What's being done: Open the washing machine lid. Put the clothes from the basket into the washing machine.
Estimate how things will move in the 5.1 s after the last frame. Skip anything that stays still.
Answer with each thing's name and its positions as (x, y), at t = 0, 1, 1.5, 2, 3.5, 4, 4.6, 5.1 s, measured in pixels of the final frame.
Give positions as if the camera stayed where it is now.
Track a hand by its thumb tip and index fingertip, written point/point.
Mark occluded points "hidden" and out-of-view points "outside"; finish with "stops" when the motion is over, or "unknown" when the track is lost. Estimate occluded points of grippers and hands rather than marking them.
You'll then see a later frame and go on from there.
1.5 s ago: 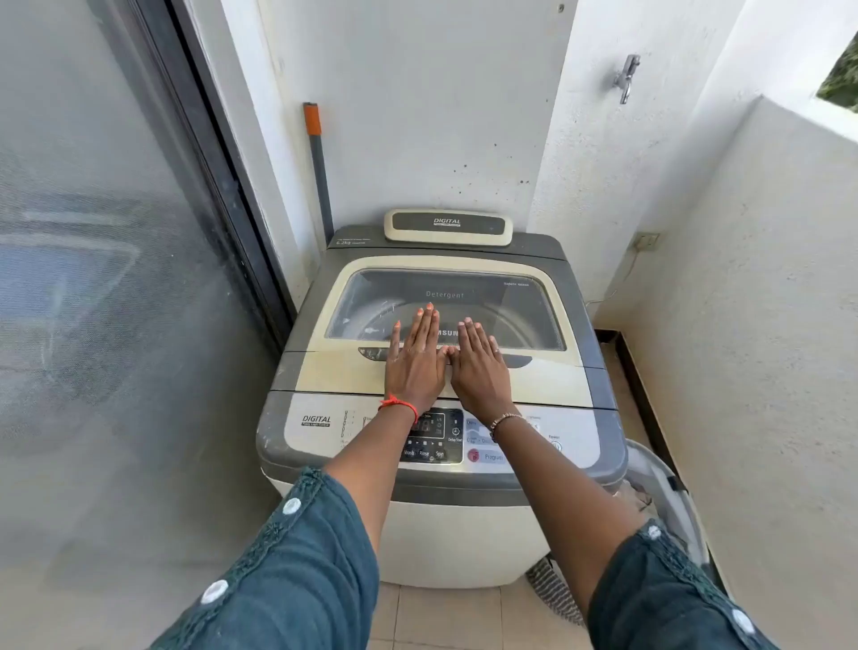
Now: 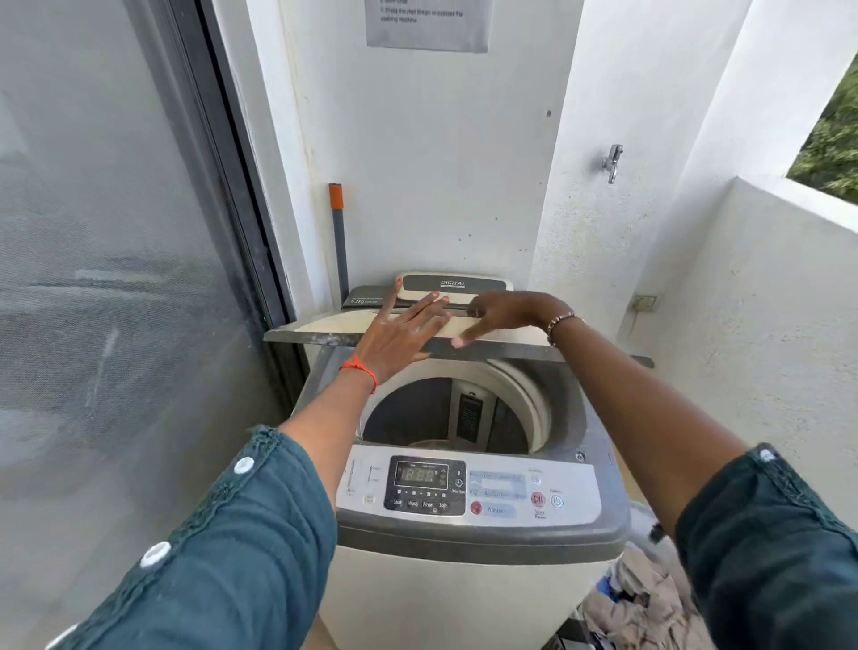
washing machine lid: (449, 330) (465, 268) (464, 262) (466, 263) (450, 253) stops
left hand: (419, 356)/(439, 310) (449, 227)/(435, 171) (448, 201)/(443, 152) (445, 192)/(444, 151) (541, 349)/(533, 301) (701, 449)/(703, 391) (719, 556)/(728, 510) (661, 614)/(683, 580)
right hand: (450, 339)/(472, 326) (501, 197)/(495, 201) (497, 195)/(493, 157) (493, 196)/(491, 153) (571, 356)/(577, 333) (729, 489)/(744, 469) (717, 584)/(736, 561) (664, 635)/(695, 607)

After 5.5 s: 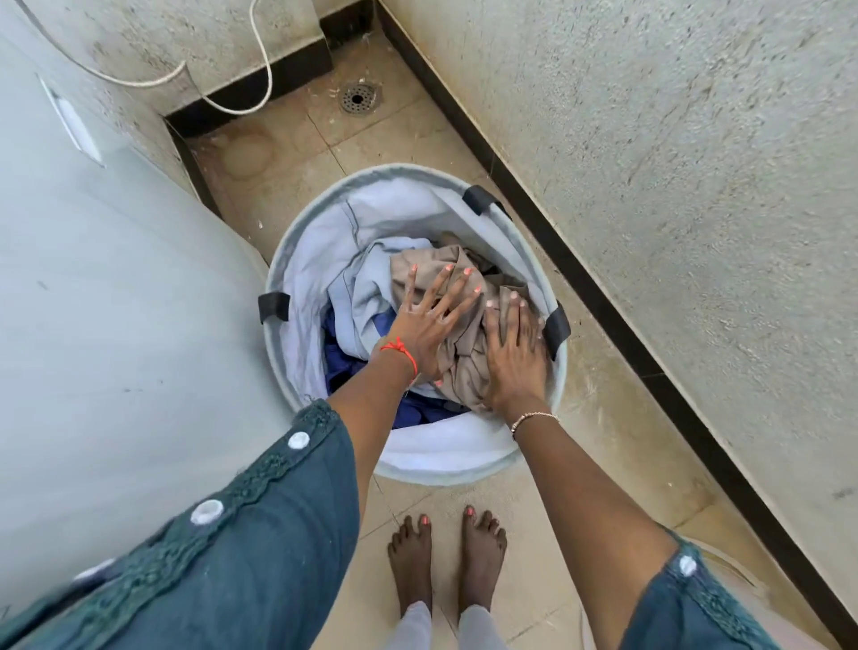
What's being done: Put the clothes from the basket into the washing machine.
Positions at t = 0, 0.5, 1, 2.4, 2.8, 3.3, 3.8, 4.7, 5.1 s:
left hand: (442, 367)/(474, 283) (451, 337)/(483, 293) (444, 313)/(478, 275) unknown
right hand: (483, 369)/(497, 297) (490, 350)/(467, 291) (494, 344)/(483, 273) unknown

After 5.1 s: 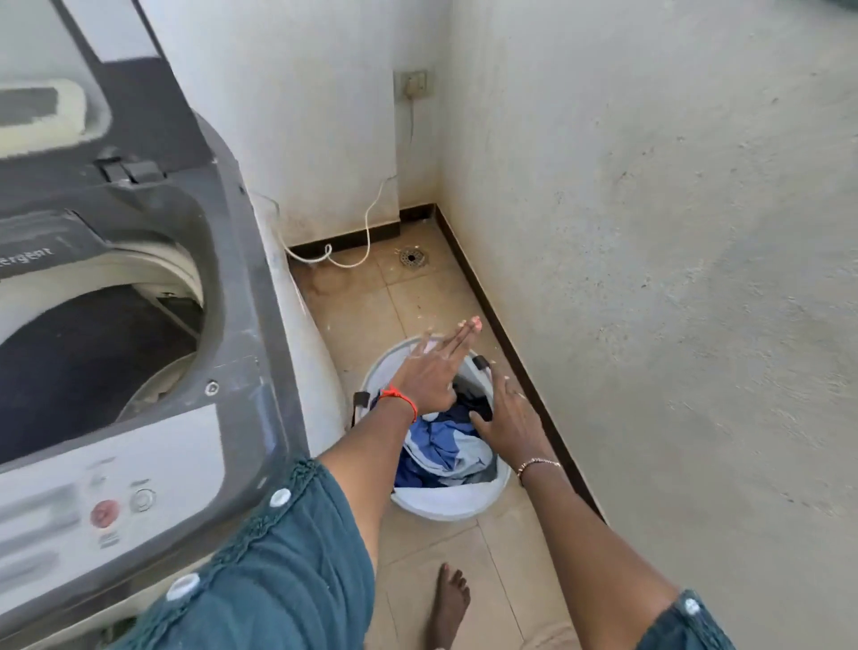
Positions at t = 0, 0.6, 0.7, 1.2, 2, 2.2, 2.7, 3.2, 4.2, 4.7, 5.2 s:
light blue and navy clothes: (446, 445) (446, 445) (446, 445) (433, 416) (444, 396) (427, 365) (249, 230) outside (69, 410) (103, 404) (103, 404)
left hand: (451, 385)/(475, 321) (433, 459)/(452, 412) (429, 465)/(449, 418) (430, 436)/(441, 426) (422, 392)/(437, 375) (402, 348)/(419, 322) (154, 126)/(216, 72) outside (71, 416)/(30, 330) (99, 334)/(62, 222) (359, 311)/(382, 199)
right hand: (471, 409)/(495, 358) (440, 465)/(456, 420) (438, 476)/(452, 427) (451, 474)/(449, 443) (461, 403)/(457, 362) (450, 363)/(445, 311) (290, 169)/(264, 101) outside (101, 378)/(76, 310) (80, 297)/(69, 221) (376, 292)/(415, 218)

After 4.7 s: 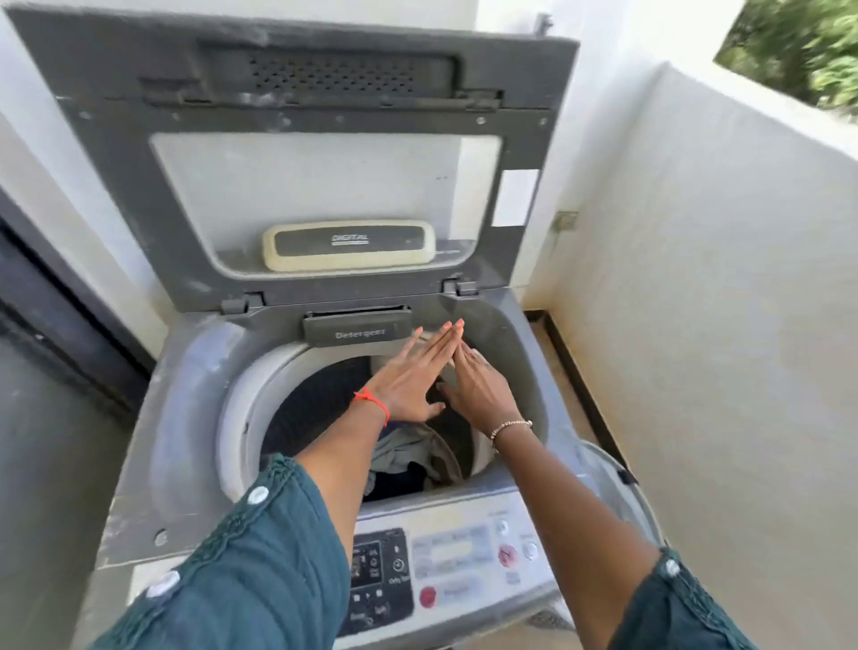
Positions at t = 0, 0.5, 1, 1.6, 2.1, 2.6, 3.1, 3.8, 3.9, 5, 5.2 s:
dark blue curtain with eyelets: (579, 550) (579, 550) (579, 550) (579, 550) (562, 532) (558, 533) (620, 524) (795, 448) (796, 425) (472, 407) (507, 405)
left hand: (447, 406)/(459, 326) (659, 428)/(705, 352) (641, 516)/(658, 450) (539, 568)/(559, 504) (525, 579)/(543, 526) (530, 547)/(537, 535) (587, 519)/(608, 496) (695, 301)/(711, 262) (712, 214)/(696, 186) (409, 414)/(423, 319) (508, 406)/(526, 309)
right hand: (443, 376)/(451, 324) (682, 417)/(721, 368) (666, 514)/(686, 472) (561, 575)/(579, 524) (536, 585)/(555, 535) (551, 561)/(550, 534) (614, 556)/(629, 492) (799, 327)/(806, 243) (785, 261)/(852, 147) (433, 383)/(433, 313) (533, 373)/(536, 292)

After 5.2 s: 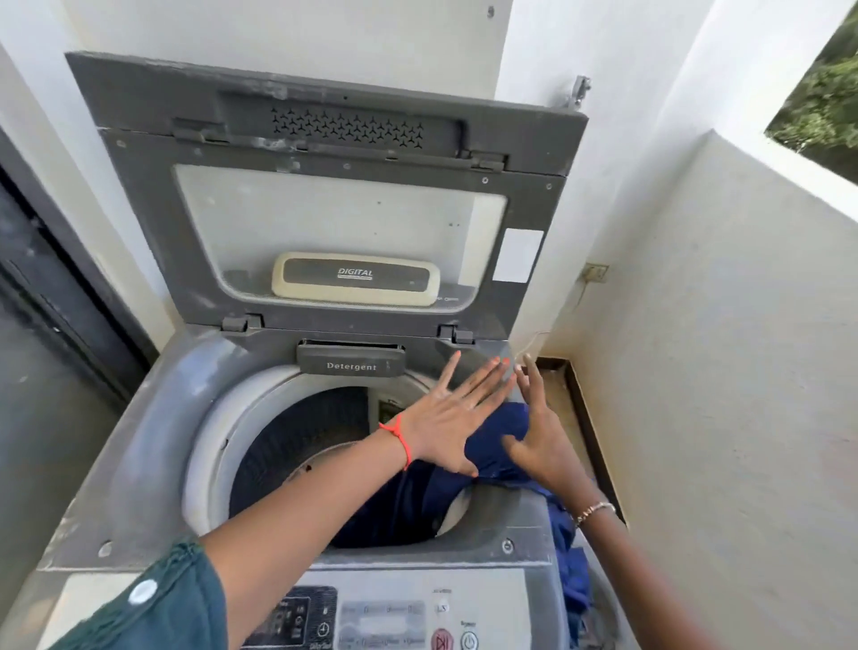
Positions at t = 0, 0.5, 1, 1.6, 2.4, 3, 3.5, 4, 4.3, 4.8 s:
dark blue curtain with eyelets: (476, 469) (524, 471) (506, 415) (318, 371) (368, 498) stops
grey cloth: (615, 646) (615, 646) (615, 646) (615, 646) (615, 646) (615, 646) (615, 646) (615, 646) (591, 622) (574, 623)
left hand: (479, 470)/(510, 371) (492, 466)/(546, 403) (470, 433)/(495, 350) (301, 292)/(187, 99) (317, 464)/(340, 384) (517, 406)/(571, 351) (645, 507)/(667, 444) (559, 630)/(571, 572) outside/(545, 596) (538, 648)/(543, 603)
right hand: (509, 439)/(523, 355) (537, 499)/(552, 414) (546, 403)/(554, 328) (293, 207)/(309, 124) (360, 451)/(365, 387) (582, 426)/(616, 379) (674, 560)/(691, 513) outside/(591, 601) outside/(559, 600) (566, 643)/(552, 603)

